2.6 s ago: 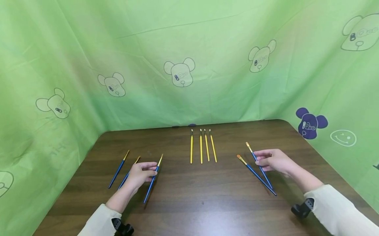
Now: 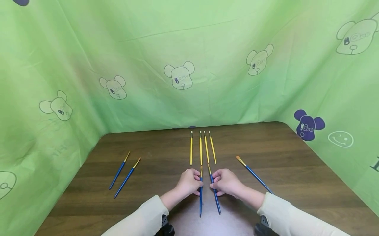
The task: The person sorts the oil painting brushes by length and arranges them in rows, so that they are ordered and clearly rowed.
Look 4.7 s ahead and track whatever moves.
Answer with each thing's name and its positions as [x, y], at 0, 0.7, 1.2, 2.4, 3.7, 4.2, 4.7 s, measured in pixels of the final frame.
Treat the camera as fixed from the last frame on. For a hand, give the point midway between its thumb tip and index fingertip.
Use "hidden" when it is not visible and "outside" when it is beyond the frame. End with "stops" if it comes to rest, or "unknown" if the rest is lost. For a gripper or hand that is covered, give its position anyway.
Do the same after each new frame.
left hand: [212, 180] [213, 180] [213, 180] [213, 179] [173, 172] [147, 165] [141, 167]
right hand: [221, 183] [221, 183] [221, 182] [221, 183] [246, 170] [262, 165] [264, 168]

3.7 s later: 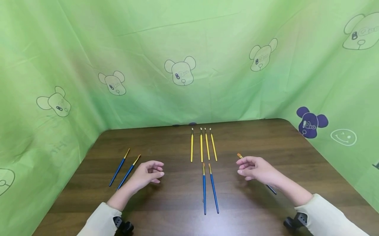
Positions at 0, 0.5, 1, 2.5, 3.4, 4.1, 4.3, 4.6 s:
blue-handled paintbrush: [128, 174] [128, 174] [128, 174] [128, 174] [128, 174] [138, 172] [143, 173] [151, 175]
left hand: [174, 170] [147, 162] [141, 164] [142, 169] [142, 170] [151, 167] [156, 167] [164, 168]
right hand: [247, 168] [263, 164] [265, 166] [263, 173] [264, 173] [262, 170] [260, 170] [258, 171]

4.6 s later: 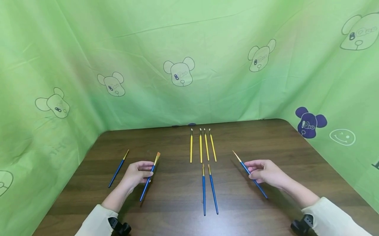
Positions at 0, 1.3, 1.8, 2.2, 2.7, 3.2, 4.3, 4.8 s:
blue-handled paintbrush: [150, 176] [185, 190] [187, 192] [188, 192] [189, 193] [190, 191] stops
blue-handled paintbrush: [250, 175] [231, 189] [229, 191] [228, 191] [227, 190] stops
left hand: [163, 169] [198, 183] [201, 185] [201, 185] [202, 186] [202, 184] stops
right hand: [257, 171] [238, 186] [236, 189] [235, 189] stops

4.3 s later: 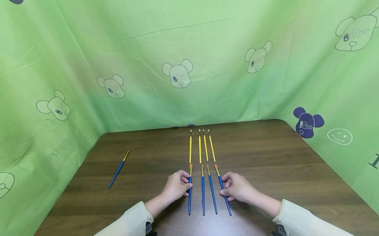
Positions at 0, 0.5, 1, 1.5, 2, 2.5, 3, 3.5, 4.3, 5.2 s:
left hand: [201, 182] [201, 182] [201, 182] [197, 179] [172, 169] [133, 158] [127, 165] [129, 165] [131, 167] [134, 167]

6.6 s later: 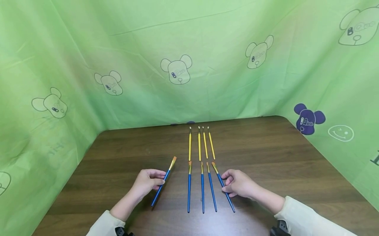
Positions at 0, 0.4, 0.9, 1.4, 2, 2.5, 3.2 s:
blue-handled paintbrush: [164, 182] [169, 185] [172, 186] stops
left hand: [175, 178] [180, 183] [183, 183] stops

